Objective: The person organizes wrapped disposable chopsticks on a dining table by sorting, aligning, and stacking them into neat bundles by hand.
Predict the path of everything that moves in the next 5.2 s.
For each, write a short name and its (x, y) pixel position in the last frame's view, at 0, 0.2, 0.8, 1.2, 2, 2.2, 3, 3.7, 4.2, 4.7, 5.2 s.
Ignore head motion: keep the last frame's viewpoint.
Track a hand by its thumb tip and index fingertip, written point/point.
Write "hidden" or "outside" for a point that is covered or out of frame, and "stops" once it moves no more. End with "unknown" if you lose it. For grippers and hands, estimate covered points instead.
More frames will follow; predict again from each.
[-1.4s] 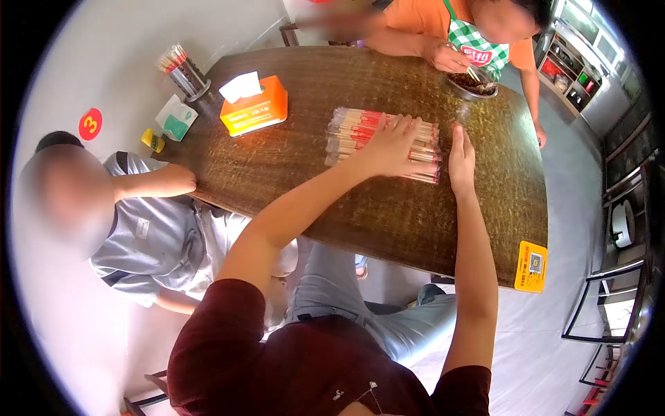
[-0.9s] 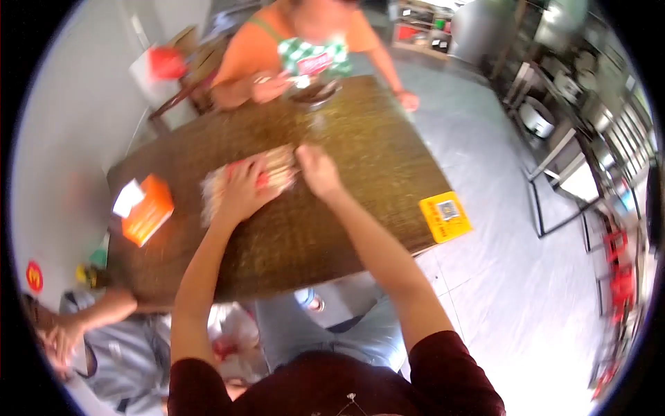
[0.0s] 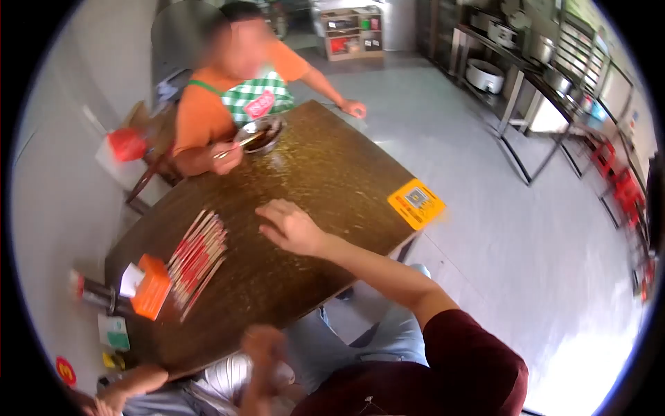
black waist bag with buckle strap: hidden hidden hidden hidden hidden hidden hidden hidden hidden (427, 341) (472, 346)
left hand: (264, 323)/(268, 329) (303, 315)/(305, 321) (305, 251)/(306, 257) (295, 244)/(297, 250) (293, 320)/(294, 324) (291, 351)/(293, 355) (330, 375)/(335, 367) (341, 374)/(342, 364) (348, 369)/(347, 363) (298, 375)/(299, 377) (299, 348)/(301, 344)
right hand: (266, 230)/(262, 213) (356, 245)/(350, 231) (397, 290)/(396, 282) (349, 301)/(348, 295) (323, 313)/(319, 308) (348, 331)/(345, 325) (403, 357)/(400, 355) (363, 360)/(356, 357) (365, 363)/(354, 358) (434, 296)/(421, 314) (562, 264)/(527, 260)

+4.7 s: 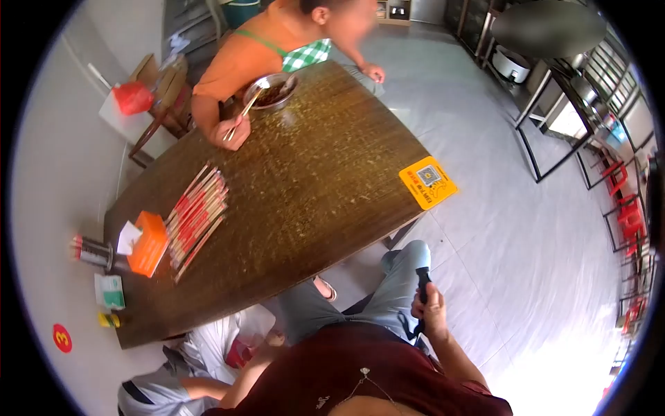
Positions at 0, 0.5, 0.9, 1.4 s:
black waist bag with buckle strap: (418, 324) (463, 343) (402, 288) (351, 303)
left hand: (287, 340)/(288, 342) (292, 312)/(294, 309) (370, 289)/(382, 284) (323, 311)/(327, 304)
right hand: (431, 280)/(417, 295) (563, 282)/(531, 269) (386, 333)/(357, 334) (291, 386)/(279, 371)

